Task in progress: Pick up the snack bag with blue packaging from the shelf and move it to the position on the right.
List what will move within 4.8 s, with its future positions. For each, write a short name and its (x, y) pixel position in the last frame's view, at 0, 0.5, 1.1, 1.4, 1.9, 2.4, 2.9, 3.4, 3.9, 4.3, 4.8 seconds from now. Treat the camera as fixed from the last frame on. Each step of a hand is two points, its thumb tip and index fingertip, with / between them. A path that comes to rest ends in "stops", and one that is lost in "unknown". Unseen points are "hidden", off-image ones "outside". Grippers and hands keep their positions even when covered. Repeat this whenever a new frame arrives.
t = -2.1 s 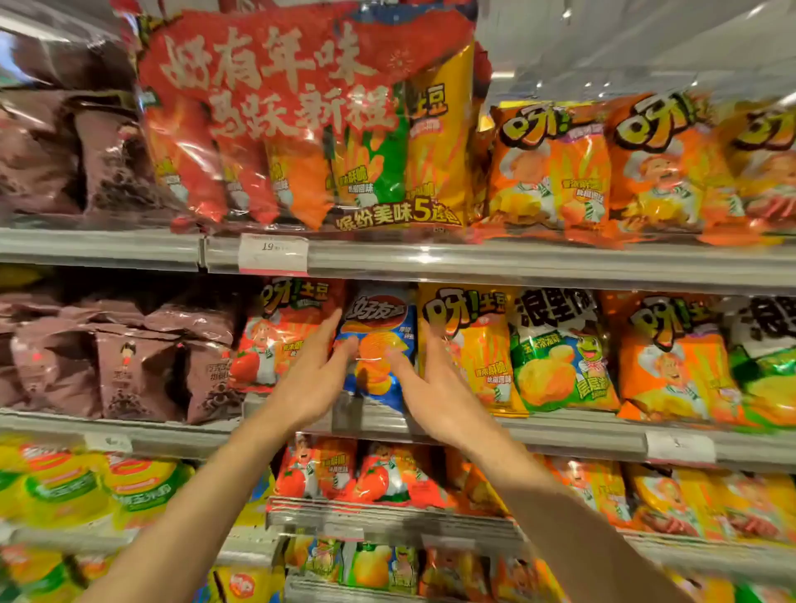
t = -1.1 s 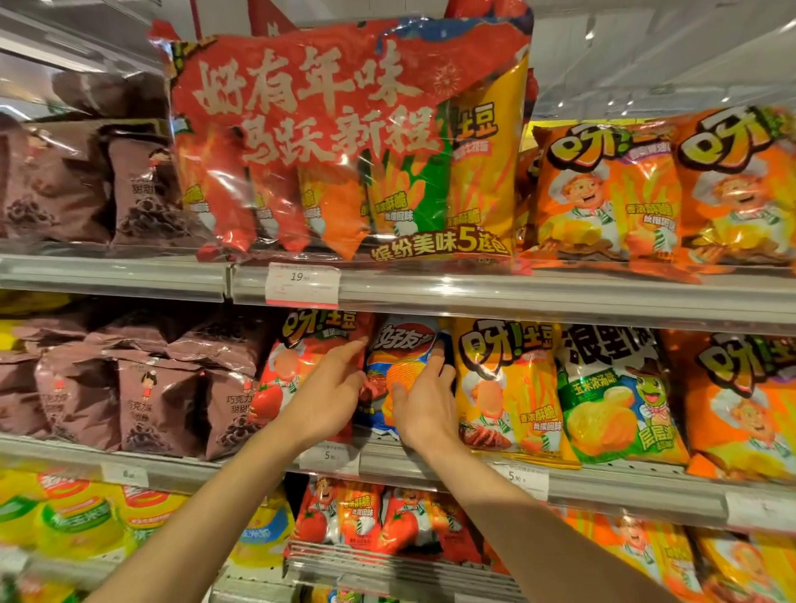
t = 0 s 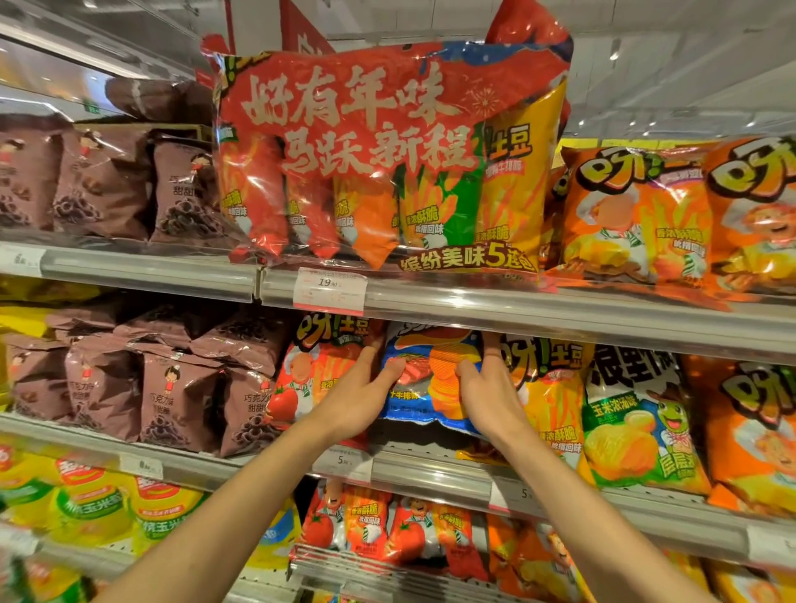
blue chip bag: (430, 373) (430, 380) (428, 379) (426, 380) (429, 388) (439, 415) (540, 507) outside outside outside outside
left hand: (400, 355)/(384, 337) (414, 365)/(394, 332) (408, 360)/(392, 328) (398, 362)/(390, 327) (398, 377)/(402, 344) (413, 416)/(409, 370) (506, 537)/(488, 453) outside outside outside outside
right hand: (465, 362)/(477, 349) (453, 344)/(476, 341) (511, 396)/(518, 374) (510, 386)/(516, 362) (516, 383)/(520, 363) (521, 380)/(521, 362) (576, 492)/(573, 476) outside outside outside outside

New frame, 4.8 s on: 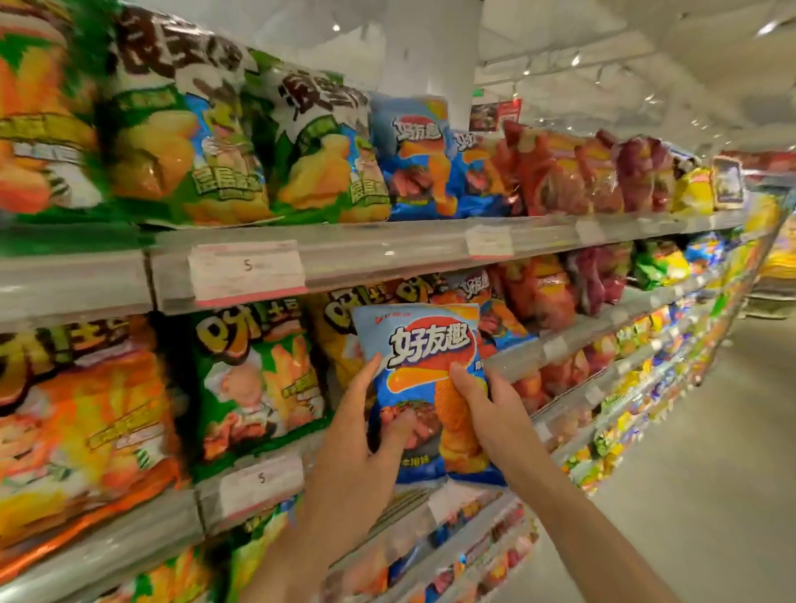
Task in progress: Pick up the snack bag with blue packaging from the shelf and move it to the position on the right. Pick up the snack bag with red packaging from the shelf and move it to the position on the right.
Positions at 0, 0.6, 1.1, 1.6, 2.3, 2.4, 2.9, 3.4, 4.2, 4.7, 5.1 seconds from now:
blue chip bag: (427, 392) (503, 321) (512, 319) (516, 321) (519, 318) (517, 317) (444, 322) (442, 326) (447, 326) (447, 326) hidden
red tomato potato-stick bag: (420, 291) (420, 291) (445, 319) (459, 315) (482, 321) (482, 324) (436, 343) (432, 347) (445, 373) (380, 489) hidden
left hand: (409, 406)/(386, 351) (470, 326)/(439, 300) (468, 314)/(420, 291) (477, 303)/(435, 276) (498, 313)/(456, 276) (497, 317)/(451, 277) (459, 339)/(398, 293) (453, 346)/(393, 299) (474, 384)/(420, 335) (355, 514)/(284, 467) unknown
right hand: (454, 362)/(461, 355) (524, 292)/(513, 299) (540, 291)/(529, 291) (543, 294)/(531, 297) (540, 293)/(532, 299) (537, 294)/(533, 299) (469, 293)/(464, 285) (453, 319)/(448, 296) (473, 341)/(432, 324) (409, 441)/(380, 396) unknown

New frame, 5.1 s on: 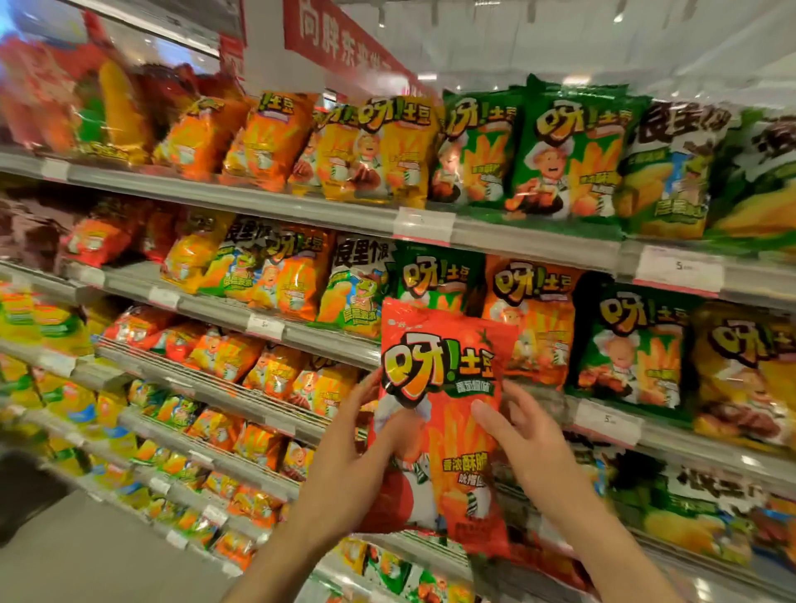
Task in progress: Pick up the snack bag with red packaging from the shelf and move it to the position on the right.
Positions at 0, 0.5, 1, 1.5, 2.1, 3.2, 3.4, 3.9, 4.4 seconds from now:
red tomato potato-stick bag: (439, 423) (288, 351) (217, 305) (184, 277) (175, 275) (179, 276) (190, 273) (238, 268) (265, 272)
white and green corn chip bag: (239, 259) (239, 259) (239, 259) (239, 259) (234, 259) (224, 254) (221, 256) (240, 264) (235, 265)
left hand: (409, 414)/(389, 363) (236, 325)/(230, 301) (179, 276)/(167, 260) (136, 254)/(135, 237) (122, 251)/(118, 235) (125, 253)/(122, 236) (133, 249)/(135, 234) (192, 235)/(189, 222) (221, 242)/(218, 236)
right hand: (476, 400)/(490, 368) (294, 313)/(325, 297) (216, 271)/(249, 261) (186, 241)/(225, 240) (203, 255)/(256, 243) (207, 241)/(246, 229) (204, 246)/(242, 227) (226, 256)/(260, 233) (222, 261)/(254, 238)

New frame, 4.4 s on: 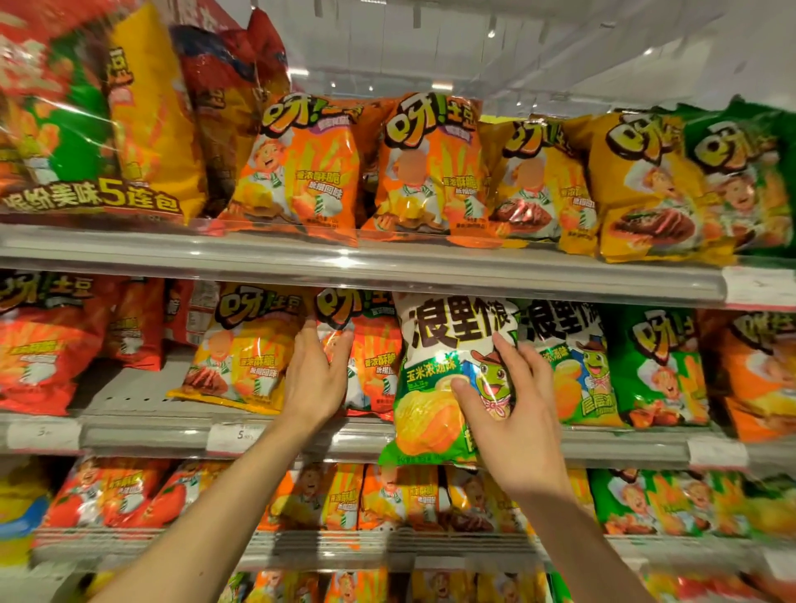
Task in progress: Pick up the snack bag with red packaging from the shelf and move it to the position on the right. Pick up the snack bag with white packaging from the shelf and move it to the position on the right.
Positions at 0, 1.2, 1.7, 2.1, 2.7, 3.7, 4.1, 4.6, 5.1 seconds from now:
red tomato potato-stick bag: (361, 352) (345, 360) stops
white and green corn chip bag: (454, 378) (423, 390) (436, 432) (587, 479) outside outside outside outside outside
left hand: (347, 331)/(311, 317) (408, 366)/(386, 343) (410, 425)/(395, 382) (583, 474)/(549, 423) outside outside outside outside outside
right hand: (460, 381)/(494, 331) (438, 396)/(475, 335) (466, 408)/(469, 395) (634, 466)/(611, 457) outside outside outside outside outside

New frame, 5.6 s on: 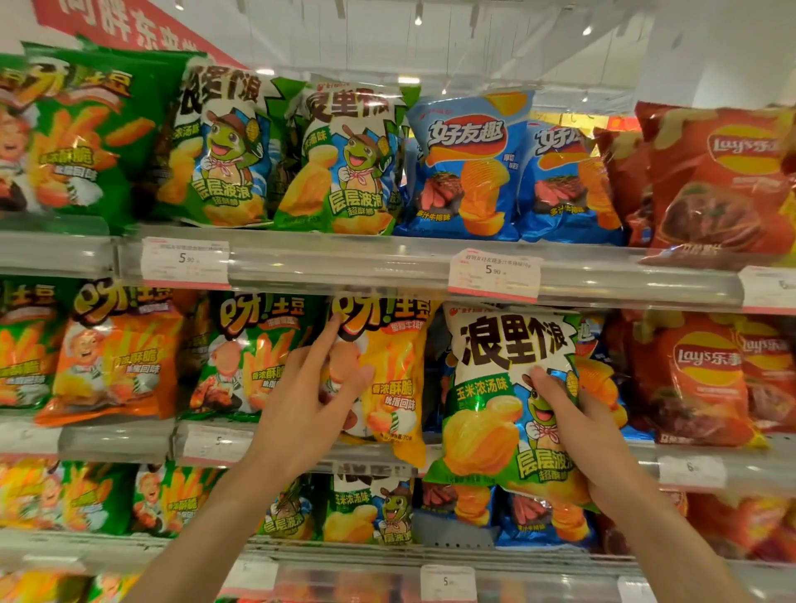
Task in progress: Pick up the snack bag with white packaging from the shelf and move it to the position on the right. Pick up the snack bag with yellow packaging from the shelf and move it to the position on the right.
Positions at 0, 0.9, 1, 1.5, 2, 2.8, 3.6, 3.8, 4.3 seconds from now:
white and green corn chip bag: (512, 400) (383, 356) (379, 357) (371, 361) (382, 359) stops
yellow potato-stick bag: (379, 373) (220, 390) (223, 390) (243, 388) (247, 392) (293, 448) outside outside outside
left hand: (365, 370)/(335, 308) (201, 409)/(158, 336) (204, 410)/(166, 338) (221, 407)/(186, 339) (227, 413)/(192, 343) (242, 459)/(221, 399) outside outside outside
right hand: (534, 368)/(530, 374) (397, 317)/(423, 321) (392, 326)/(418, 329) (347, 380)/(377, 331) (348, 358)/(381, 322) (302, 421)/(321, 394) outside outside outside

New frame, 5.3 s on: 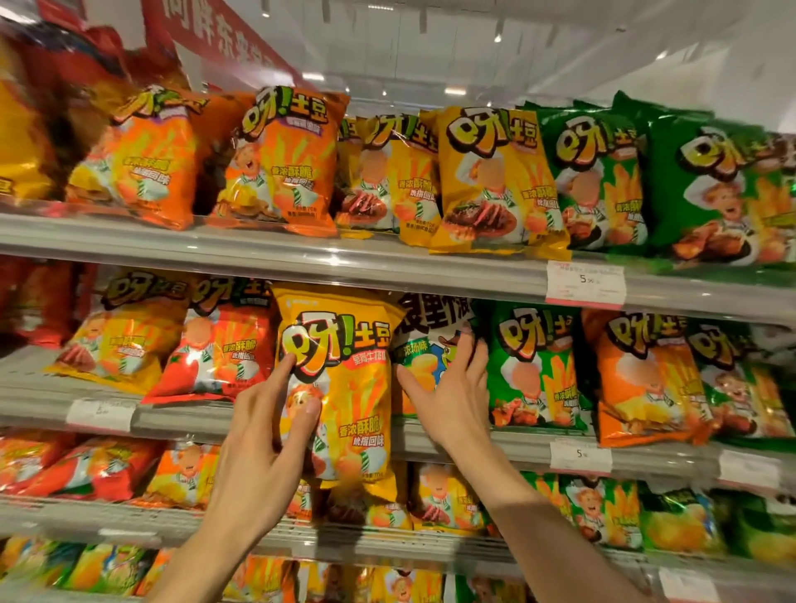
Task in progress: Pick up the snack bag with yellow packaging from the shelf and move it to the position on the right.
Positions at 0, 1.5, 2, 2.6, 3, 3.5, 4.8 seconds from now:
yellow potato-stick bag: (338, 385) (283, 394) (324, 400) (446, 361) (445, 356) stops
white and green corn chip bag: (432, 348) (407, 360) (460, 380) (594, 398) (593, 396) (572, 397) (712, 481)
left hand: (313, 402)/(292, 348) (256, 415)/(232, 362) (294, 414)/(274, 361) (440, 350)/(415, 315) (444, 359)/(422, 331) (451, 372)/(432, 336) (753, 439)/(645, 394)
right hand: (397, 366)/(466, 328) (390, 362)/(449, 310) (440, 392)/(508, 323) (569, 414)/(656, 368) (574, 411)/(659, 366) (553, 417)/(638, 361) (772, 442)/(717, 415)

